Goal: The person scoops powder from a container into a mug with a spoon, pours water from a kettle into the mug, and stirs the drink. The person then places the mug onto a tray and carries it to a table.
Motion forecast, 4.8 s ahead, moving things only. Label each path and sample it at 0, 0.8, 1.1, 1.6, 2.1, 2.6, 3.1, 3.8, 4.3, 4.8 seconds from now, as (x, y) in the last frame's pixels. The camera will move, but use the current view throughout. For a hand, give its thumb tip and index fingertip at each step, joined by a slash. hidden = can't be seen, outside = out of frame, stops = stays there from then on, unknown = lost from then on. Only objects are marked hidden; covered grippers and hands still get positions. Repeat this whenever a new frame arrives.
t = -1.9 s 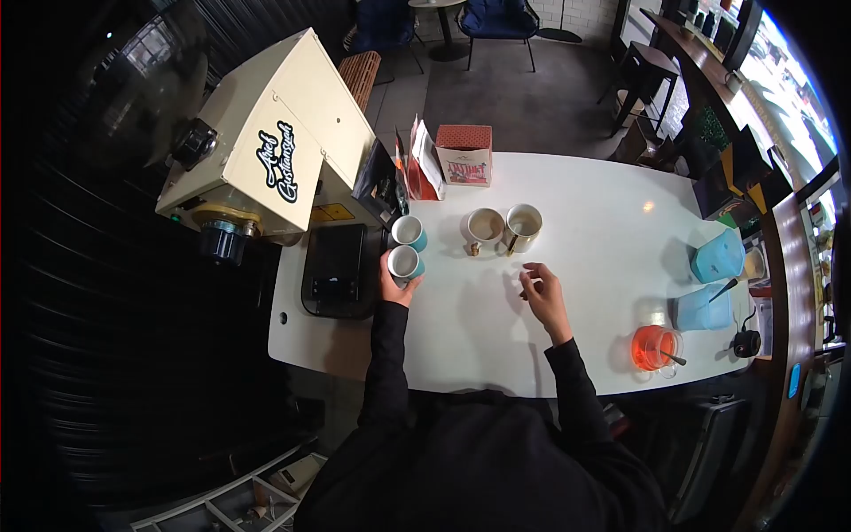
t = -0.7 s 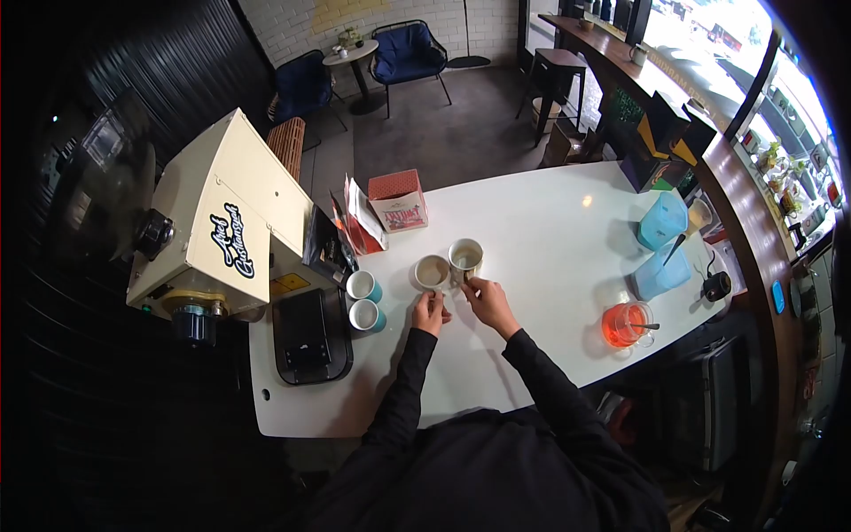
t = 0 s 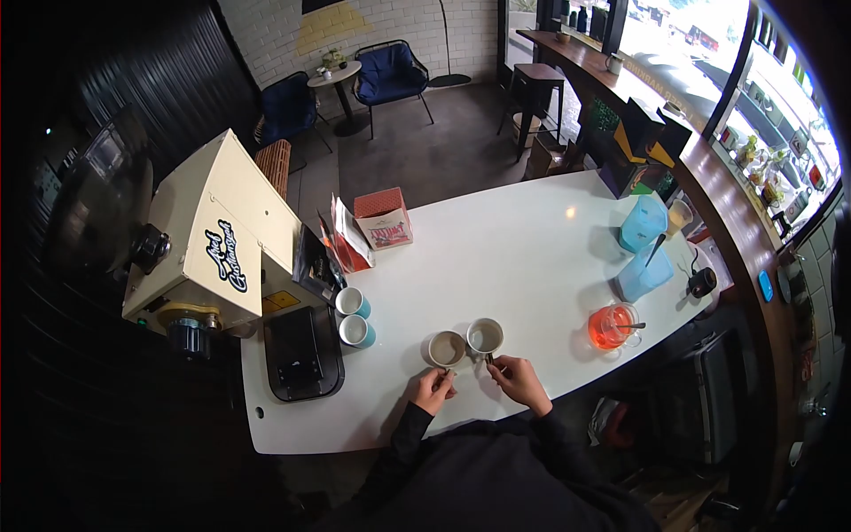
white mug with dark gold handle: (485, 338) (490, 347) (490, 347) (511, 342) (545, 313) stops
clear container of orange powder: (678, 215) (678, 215) (678, 215) (678, 215) (678, 215) (678, 215) (674, 213) (729, 201) (556, 348) (519, 365)
left hand: (451, 373)/(452, 377) (470, 375)/(454, 349) (505, 368)/(500, 325) (532, 351)/(523, 318) (572, 315)/(554, 284) (607, 270)/(597, 250) (592, 268)/(580, 252) (548, 298)/(534, 282) (558, 376)/(544, 325) (530, 377)/(518, 341)
right hand: (489, 365)/(494, 369) (520, 395)/(524, 390) (548, 425)/(548, 422) (607, 423)/(602, 424) (688, 288)/(688, 284) (682, 232)/(688, 223) (669, 223)/(677, 201) (733, 204)/(737, 169) (561, 369)/(548, 314) (516, 381)/(521, 332)

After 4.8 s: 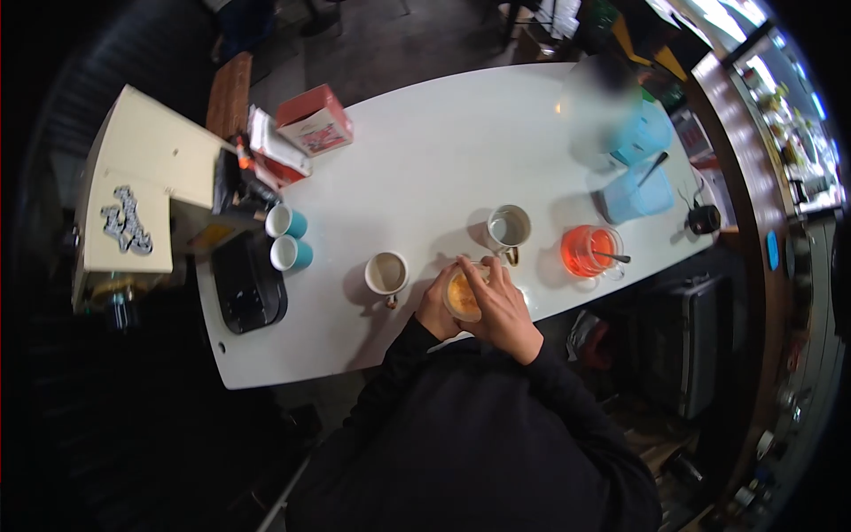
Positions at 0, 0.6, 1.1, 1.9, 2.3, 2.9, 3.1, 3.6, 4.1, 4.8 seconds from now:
clear container of orange powder: (465, 294) (472, 286) (474, 281) stops
long metal spoon: (652, 170) (652, 170) (650, 172) (686, 201) (707, 221) (543, 287) (526, 288) (500, 294) (503, 285) (515, 288)
left hand: (480, 309)/(465, 263) (490, 307)/(475, 261) (492, 301)/(478, 257) stops
right hand: (458, 316)/(464, 257) (672, 180)/(680, 173) (657, 160)/(666, 162) (709, 202)/(709, 198) (751, 251)/(748, 240) (586, 287)/(575, 284) (551, 299)/(550, 290) (500, 319)/(514, 309) (513, 299)/(516, 290) (536, 292)/(531, 289)

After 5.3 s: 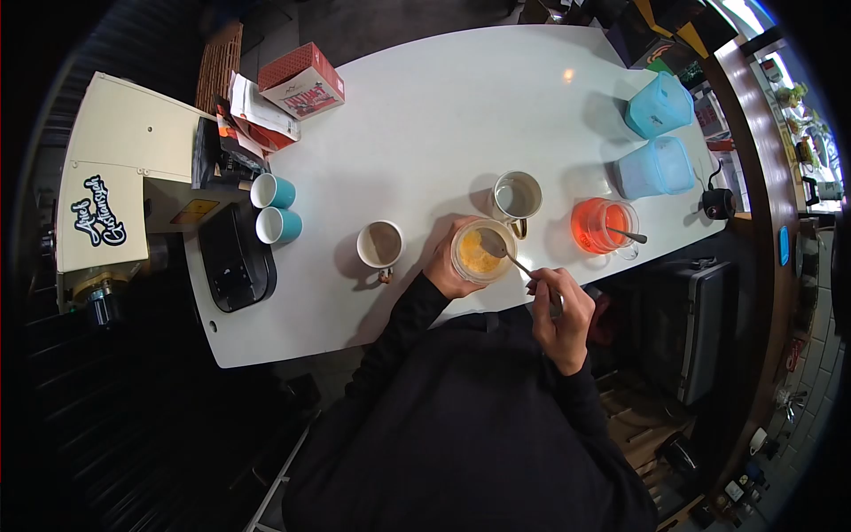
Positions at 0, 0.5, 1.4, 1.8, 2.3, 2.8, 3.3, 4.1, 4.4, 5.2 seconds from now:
long metal spoon: (519, 265) (517, 266) (515, 262) (521, 262) (528, 263) (555, 252) (586, 219) (537, 264) (516, 264) (519, 263)
right hand: (540, 284)/(538, 272) (536, 281)/(536, 274) (535, 269)/(533, 264) (554, 260)/(543, 262) (573, 260)/(556, 262) (614, 256)/(593, 254) (628, 246)/(613, 236) (564, 267)/(563, 266) (528, 275)/(534, 272) (542, 266)/(542, 264)

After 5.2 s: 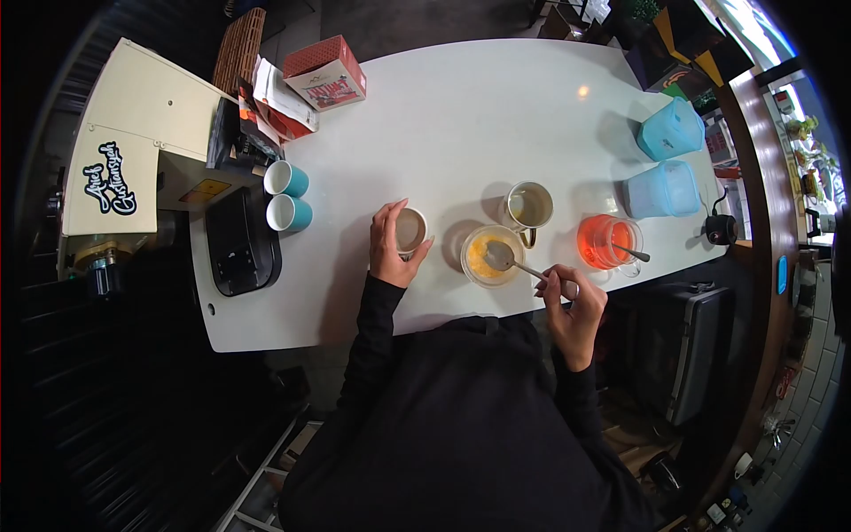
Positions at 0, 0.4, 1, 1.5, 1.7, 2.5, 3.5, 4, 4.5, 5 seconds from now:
white mug with copper handle: (404, 235) (409, 231) (408, 230) (422, 222) (426, 221) (441, 212) (446, 208) stops
long metal spoon: (528, 270) (529, 267) (532, 260) (537, 255) (542, 254) (552, 243) (546, 265) (537, 261) stops
right hand: (550, 275)/(550, 273) (552, 270)/(552, 270) (559, 256)/(551, 259) (579, 249)/(564, 255) (585, 250)/(570, 254) (609, 240)/(589, 239) (581, 263)/(574, 265) (545, 272)/(546, 259) (658, 264)/(657, 256) (692, 251)/(707, 247)

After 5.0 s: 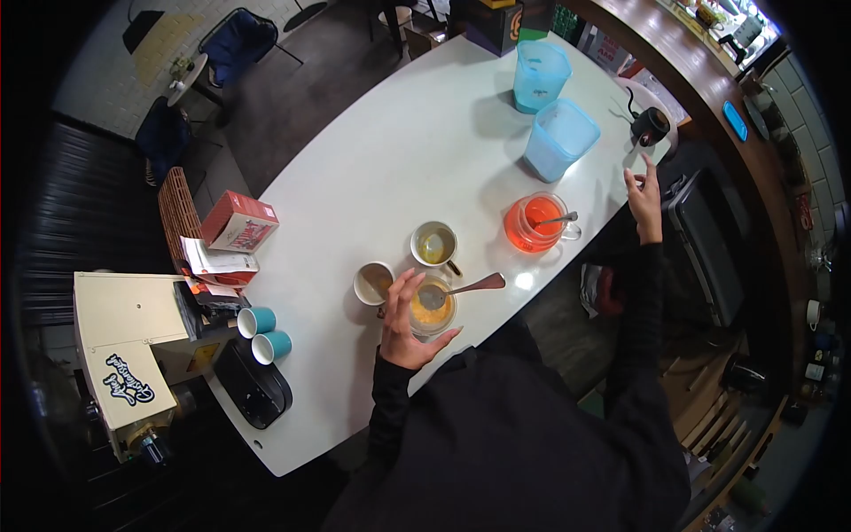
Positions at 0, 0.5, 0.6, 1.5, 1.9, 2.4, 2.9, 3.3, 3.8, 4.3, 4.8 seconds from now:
clear container of orange powder: (428, 305) (425, 311) (419, 316) (413, 139) (476, 128) (492, 136) (484, 138) stops
long metal spoon: (461, 290) (457, 295) (451, 298) (441, 114) (510, 106) (525, 113) (520, 117) (513, 119) stops
black gooseneck kettle: (649, 126) (650, 123) (650, 123) (644, 126) (639, 134) (639, 134) (637, 140) (666, 177) (558, 184) (466, 217) (490, 217)
left hand: (456, 329)/(423, 275) (445, 326)/(410, 280) (441, 334)/(399, 286) (432, 157)/(390, 105) (495, 144)/(465, 92) (507, 148)/(482, 97) (496, 151)/(465, 93) (392, 224)/(385, 189) (367, 306)/(349, 287) (397, 311)/(369, 275) (396, 300)/(371, 270)
right hand: (627, 170)/(640, 155) (641, 128)/(666, 109) (639, 128)/(661, 109) (634, 142)/(655, 115) (626, 152)/(651, 122) (632, 150)/(649, 121) (634, 159)/(651, 127) (671, 206)/(686, 162) (582, 236)/(587, 170) (495, 262)/(477, 206) (518, 261)/(506, 203)

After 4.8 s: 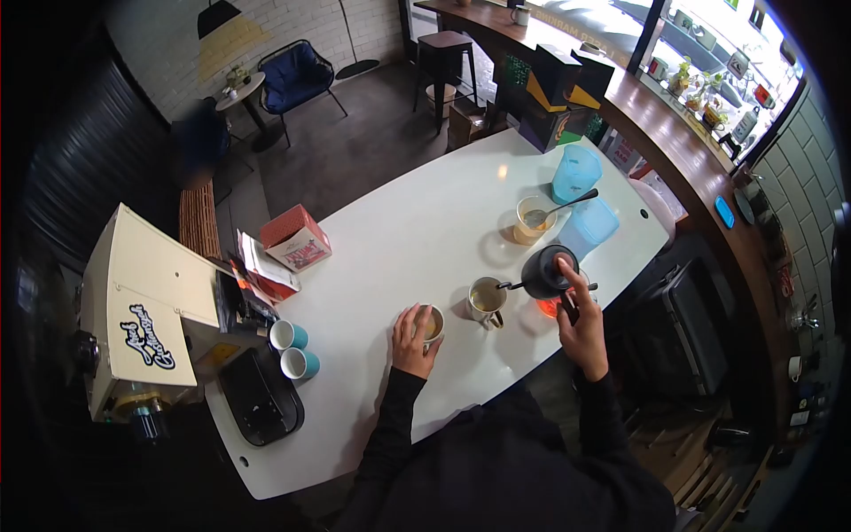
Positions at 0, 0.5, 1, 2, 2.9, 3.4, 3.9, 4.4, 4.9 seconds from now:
black gooseneck kettle: (549, 271) (561, 260) (563, 254) (572, 251) (570, 249) (573, 247) (573, 244) (576, 250) (578, 251)
left hand: (442, 339)/(429, 308) (464, 335)/(445, 296) (496, 322)/(469, 275) (502, 316)/(478, 284) stops
right hand: (563, 306)/(565, 261) (575, 294)/(571, 250) (575, 289)/(570, 245) (583, 289)/(579, 244) (581, 281)/(577, 241) (585, 279)/(580, 238) (585, 277)/(579, 234) (589, 285)/(582, 244) (590, 285)/(585, 241)

